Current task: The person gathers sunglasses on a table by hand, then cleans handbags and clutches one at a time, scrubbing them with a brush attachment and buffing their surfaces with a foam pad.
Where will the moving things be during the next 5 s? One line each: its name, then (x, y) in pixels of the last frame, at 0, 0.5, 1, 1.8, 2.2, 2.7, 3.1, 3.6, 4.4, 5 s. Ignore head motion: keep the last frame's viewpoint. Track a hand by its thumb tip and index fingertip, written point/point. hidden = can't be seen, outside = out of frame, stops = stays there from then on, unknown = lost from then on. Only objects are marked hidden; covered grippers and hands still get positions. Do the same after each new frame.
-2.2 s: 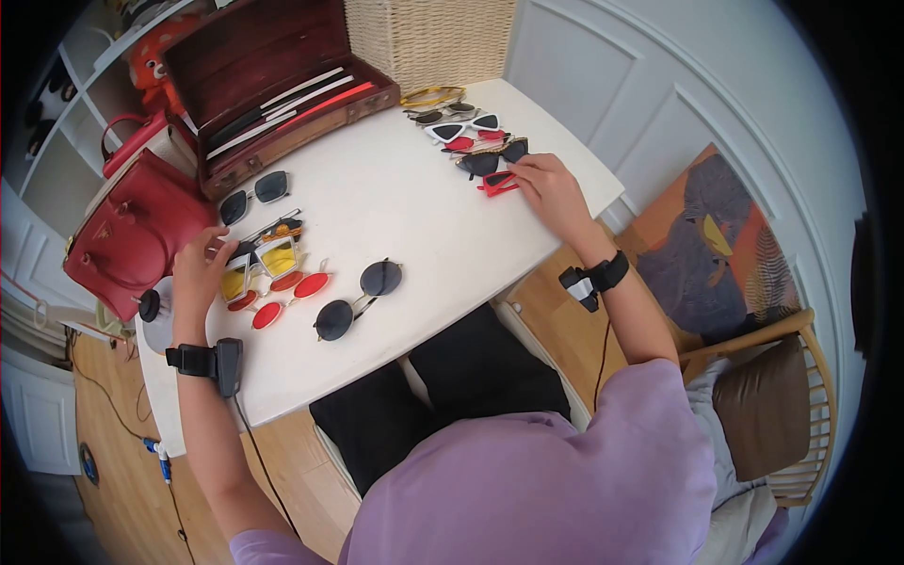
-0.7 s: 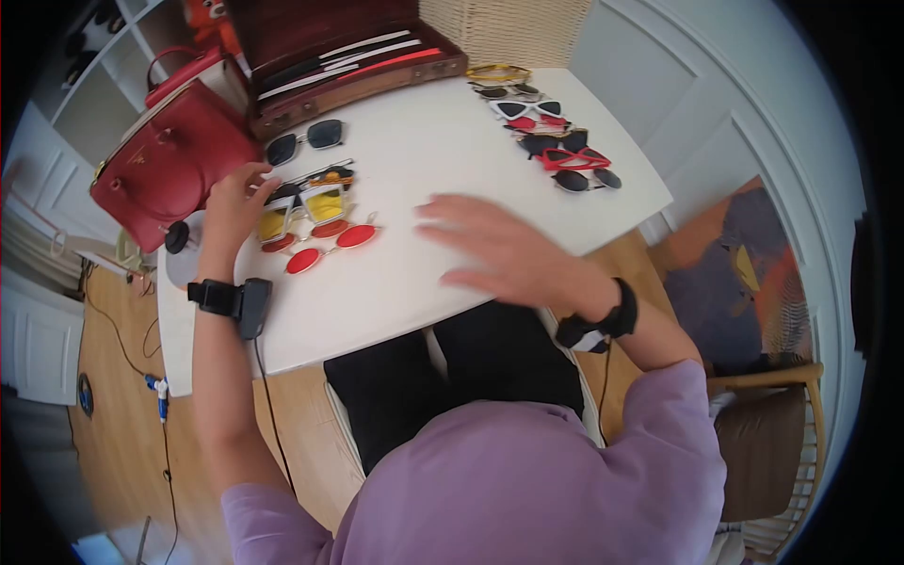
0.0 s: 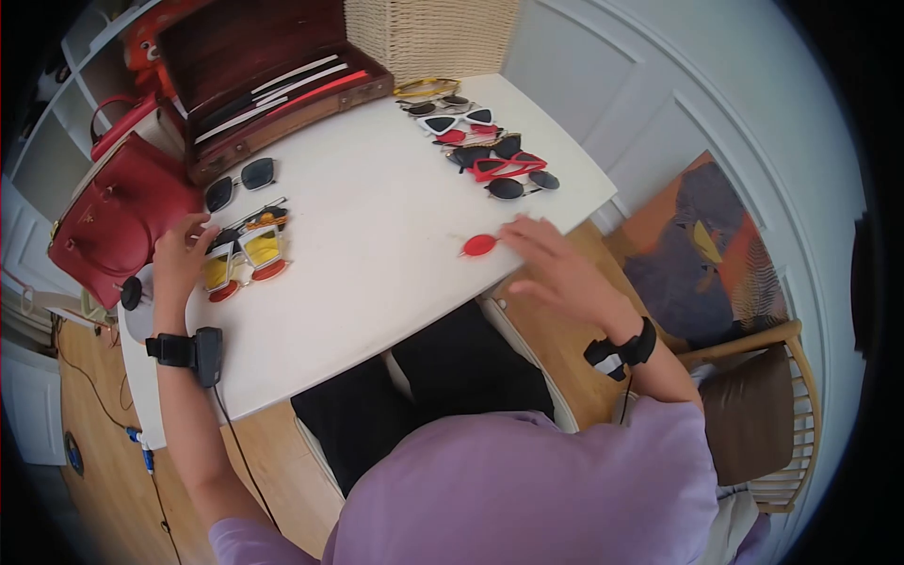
bright red oval sunglasses: (496, 240) (538, 208) (535, 203) stops
white square sunglasses with yellow lenses: (240, 258) (240, 258) (240, 258) (272, 258) (287, 250) (311, 166) (498, 70) (511, 83) (481, 86) (483, 83)
round black sunglasses with dark arms: (247, 226) (247, 226) (247, 226) (247, 226) (265, 224) (284, 221) (295, 214) stops
left hand: (212, 229)/(205, 218) (209, 230)/(203, 218) (211, 229)/(205, 219) (260, 251)/(262, 229) (242, 233)/(245, 211) (241, 221)/(266, 210) (274, 256)/(281, 233) stops
right hand: (509, 296)/(502, 240) (542, 234)/(539, 202) (543, 210)/(534, 199) (306, 281)/(268, 261) (310, 263)/(273, 226) (333, 172)/(322, 171) (500, 68)/(502, 68) (515, 86)/(517, 86) (490, 94)/(490, 83) (493, 91)/(476, 74)

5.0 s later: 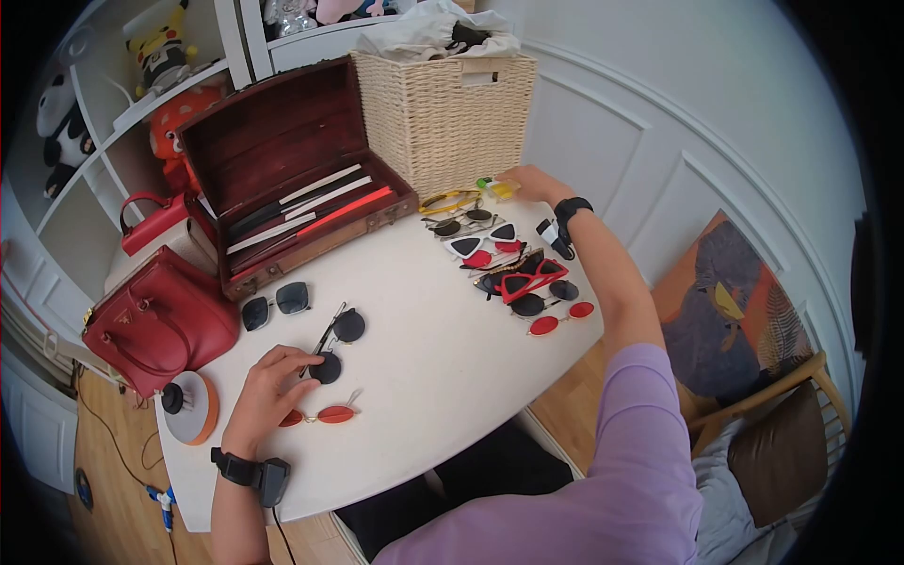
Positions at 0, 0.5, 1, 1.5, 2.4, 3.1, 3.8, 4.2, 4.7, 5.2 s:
white square sunglasses with yellow lenses: (503, 188) (528, 184) (508, 186) stops
round black sunglasses with dark arms: (336, 345) (336, 345) (336, 345) (336, 345) (336, 345) (336, 345) (336, 345) (335, 348) (367, 318) (524, 202)
right hand: (514, 195)/(496, 179) (527, 177)/(531, 162) (529, 193)/(526, 184) (508, 177)/(513, 176) (519, 197)/(504, 181) (507, 201)/(500, 179) (518, 190)/(501, 173) (356, 343)/(326, 331) (388, 304)/(371, 303) (537, 203)/(528, 195)

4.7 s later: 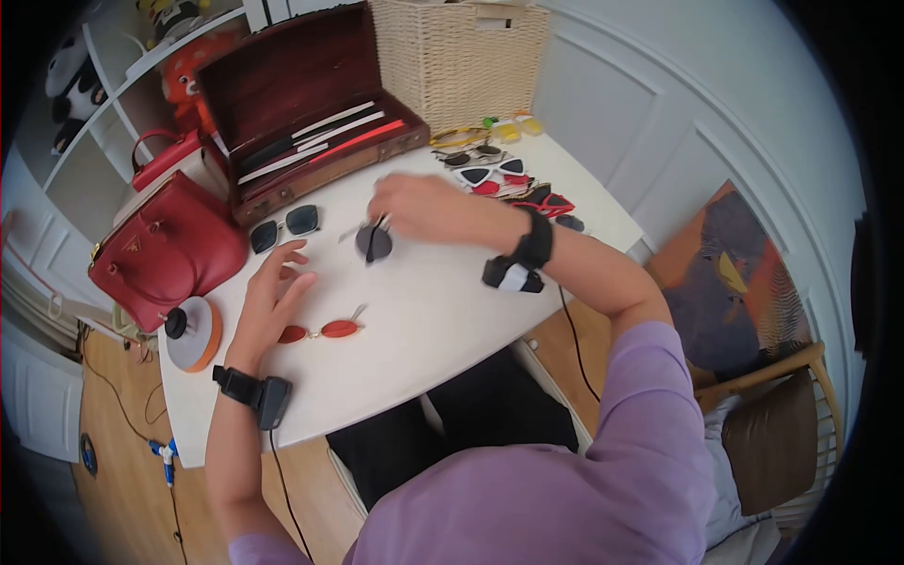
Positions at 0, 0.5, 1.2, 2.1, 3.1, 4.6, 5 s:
round black sunglasses with dark arms: (376, 234) (533, 144) (530, 150) (526, 142) stops
square dark sunglasses with metal frame: (284, 227) (284, 227) (284, 227) (281, 230) (552, 157) (546, 150) (542, 150)
left hand: (314, 282)/(302, 248) (306, 287)/(303, 256) (311, 289)/(308, 268) (256, 278)/(255, 259) (274, 279)/(267, 261) unknown
right hand: (397, 219)/(380, 219) (546, 146)/(538, 137) (553, 159)/(527, 146) (304, 239)/(283, 227) (559, 162)/(556, 149) (567, 159)/(550, 129) (555, 154)/(539, 128)

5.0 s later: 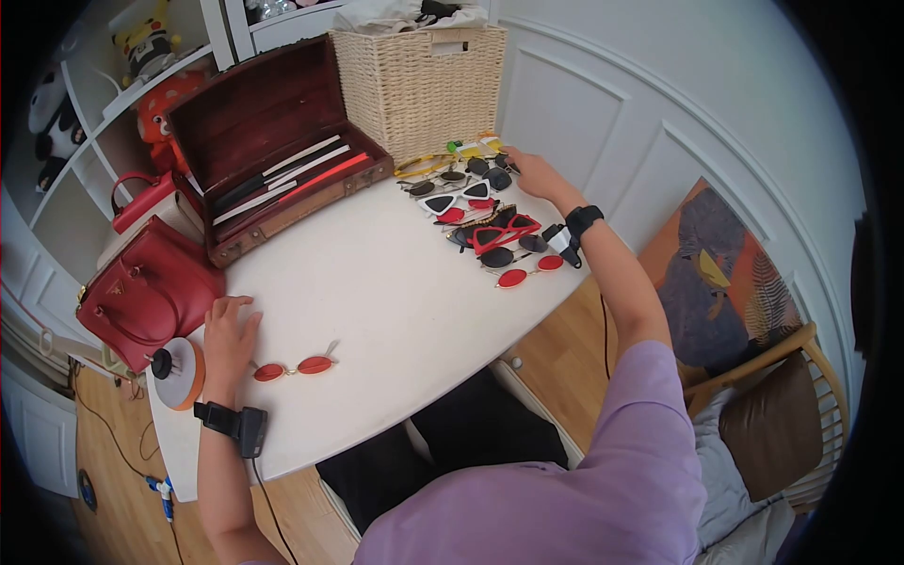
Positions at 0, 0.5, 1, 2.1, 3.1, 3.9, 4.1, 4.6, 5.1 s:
bright red oval sunglasses: (531, 271) (531, 271) (531, 271) (531, 271) (531, 271) (531, 271) (533, 273) (576, 265) (544, 196)
orange-red oval sunglasses with gold frame: (291, 370) (291, 370) (291, 370) (361, 268) (520, 188) stops
right hand: (519, 174)/(502, 149) (510, 171)/(496, 146) (522, 177)/(507, 150) (400, 264)/(375, 252) (524, 201)/(519, 188) (507, 284)/(511, 244) (522, 313)/(518, 272) (571, 280)/(567, 266) (536, 210)/(530, 199)

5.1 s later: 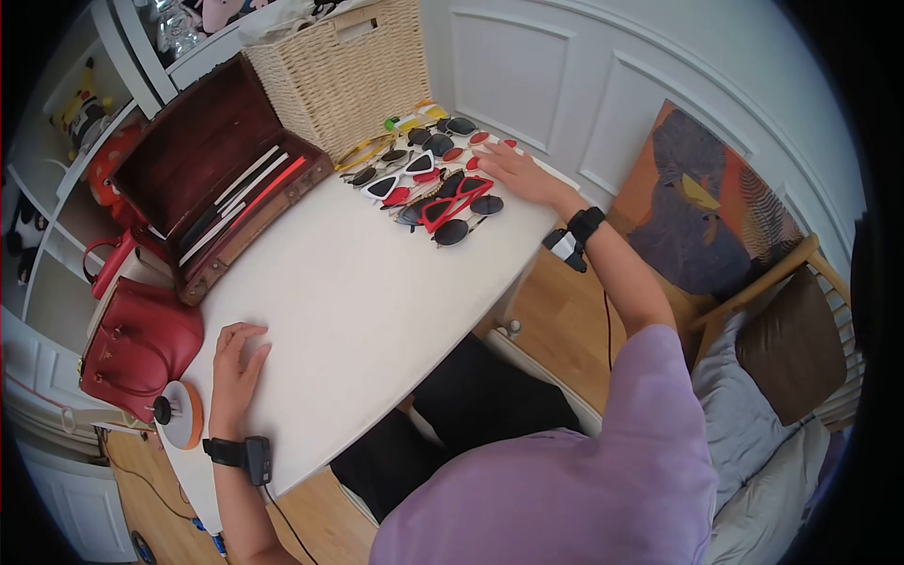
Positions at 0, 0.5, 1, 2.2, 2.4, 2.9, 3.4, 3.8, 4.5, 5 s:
round dark sunglasses with thin metal frame: (469, 219) (479, 220) (529, 174) (508, 164) stops
white square sunglasses with yellow lenses: (422, 119) (422, 119) (422, 119) (422, 119) (422, 119) (422, 119) (422, 119) (422, 119) (409, 126) (369, 178)
round black sunglasses with dark arms: (431, 131) (431, 131) (431, 131) (431, 131) (431, 131) (431, 131) (431, 131) (431, 131) (411, 156) (394, 177)
square dark sunglasses with metal frame: (451, 136) (451, 136) (451, 136) (451, 136) (451, 136) (451, 136) (451, 136) (451, 136) (458, 130) (413, 178)
red cat-eye sunglasses: (455, 201) (455, 201) (455, 201) (462, 197) (469, 190) (451, 215) (419, 246) (316, 308) (293, 338) (293, 338)
black sunglasses with gold trim: (431, 199) (431, 199) (431, 199) (431, 199) (431, 199) (411, 209) (342, 312) (275, 337) (263, 330) (260, 326)
large round red sunglasses: (411, 186) (411, 186) (411, 186) (411, 186) (411, 186) (402, 203) (392, 222) (342, 238) stops
white cat-eye sunglasses: (400, 175) (400, 175) (400, 175) (400, 175) (400, 175) (407, 173) (338, 267) (281, 291) (270, 287) (270, 287)
small dark oval sunglasses: (377, 167) (377, 167) (377, 167) (377, 167) (377, 167) (371, 173) (312, 245) (257, 291) (227, 295) (227, 295)
yellow-framed sunglasses: (364, 154) (364, 154) (364, 154) (364, 154) (364, 154) (364, 154) (364, 154) (349, 163) (268, 291) (268, 291)
left hand: (265, 352)/(261, 335) (263, 353)/(260, 335) (263, 352)/(260, 334) (383, 261)/(356, 224) (454, 220)/(417, 153) (447, 180)/(404, 156) (372, 276)/(346, 237) (348, 343)/(308, 288) (299, 347)/(254, 293) (300, 343)/(255, 293)
right hand: (483, 170)/(478, 159) (487, 263)/(482, 237) (526, 201)/(531, 183) (461, 223)/(473, 230) (468, 206)/(476, 212) (461, 209)/(466, 194) (435, 262)/(424, 225) (331, 176)/(336, 153) (387, 131)/(405, 106) (348, 224)/(362, 180)

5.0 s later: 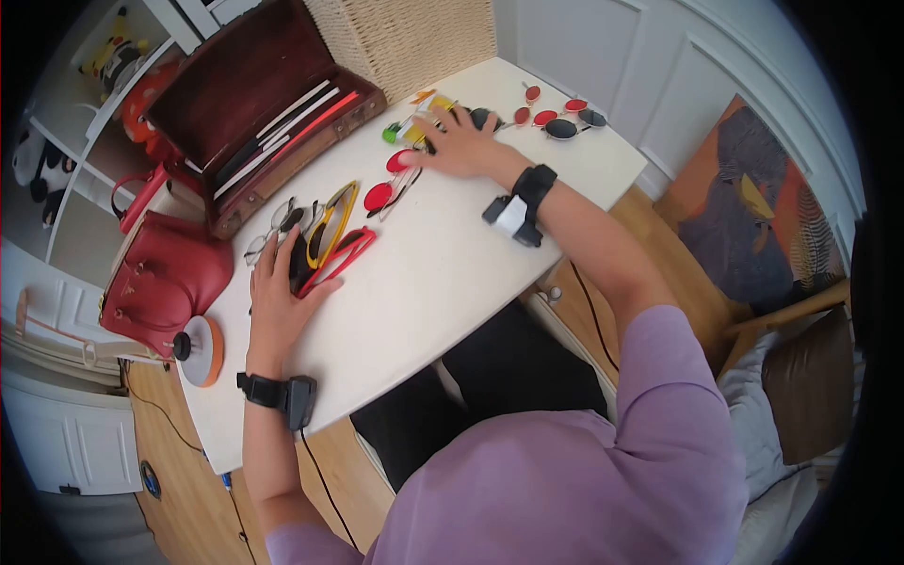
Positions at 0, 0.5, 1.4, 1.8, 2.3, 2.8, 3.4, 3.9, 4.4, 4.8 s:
round dark sunglasses with thin metal frame: (576, 124) (575, 127) (368, 227) stops
bright red oval sunglasses: (559, 112) (514, 112) (399, 127) (339, 173) (266, 216) stops
orange-red oval sunglasses with gold frame: (527, 105) (530, 116) (318, 188) (318, 191) (318, 194) (322, 183) hidden hidden hidden hidden
white square sunglasses with yellow lenses: (427, 119) (313, 211) (313, 211) (313, 211) (313, 211) (311, 225) (290, 225) (307, 228) (305, 220) (298, 222)
round black sunglasses with dark arms: (455, 120) (344, 205) (344, 205) (344, 205) (344, 205) (341, 225) (311, 207) (343, 233) (342, 239) (341, 242)
square dark sunglasses with metal frame: (476, 123) (359, 230) (359, 230) (359, 230) (359, 230) (347, 252) (316, 250) (329, 278) stops
red cat-eye sunglasses: (335, 261) (335, 261) (335, 261) (335, 261) (335, 261) (315, 300) (316, 283) (319, 281) (313, 295) (314, 307)
black sunglasses with gold trim: (299, 266) (299, 266) (285, 257) (274, 241) (278, 252) (286, 268) (262, 253) (252, 232) (272, 235) (272, 239)
large round red sunglasses: (390, 179) (328, 340) stops
white cat-eye sunglasses: (309, 223) (291, 228) (263, 236) (254, 235) (244, 228) (268, 224) (257, 219) (275, 226) (318, 228) (307, 237)
yellow-framed sunglasses: (331, 223) (331, 223) (331, 223) (331, 223) (331, 223) (331, 223) (297, 214) (262, 204) (264, 213) (264, 213)
left hand: (336, 285)/(293, 229) (333, 291)/(275, 239) (269, 262)/(242, 229) (253, 253)/(245, 244) (243, 249)/(239, 235) (315, 286)/(286, 232) (271, 249)/(262, 240) (277, 258)/(256, 232) (313, 272)/(286, 243) (308, 274)/(290, 251)
right hand: (401, 164)/(420, 120) (508, 104)/(515, 78) (404, 100)/(398, 90) (387, 165)/(370, 155) (322, 205)/(302, 189) (377, 282)/(316, 232) (324, 224)/(275, 190) (325, 251)/(293, 198) (343, 255)/(331, 222) (340, 253)/(332, 218)

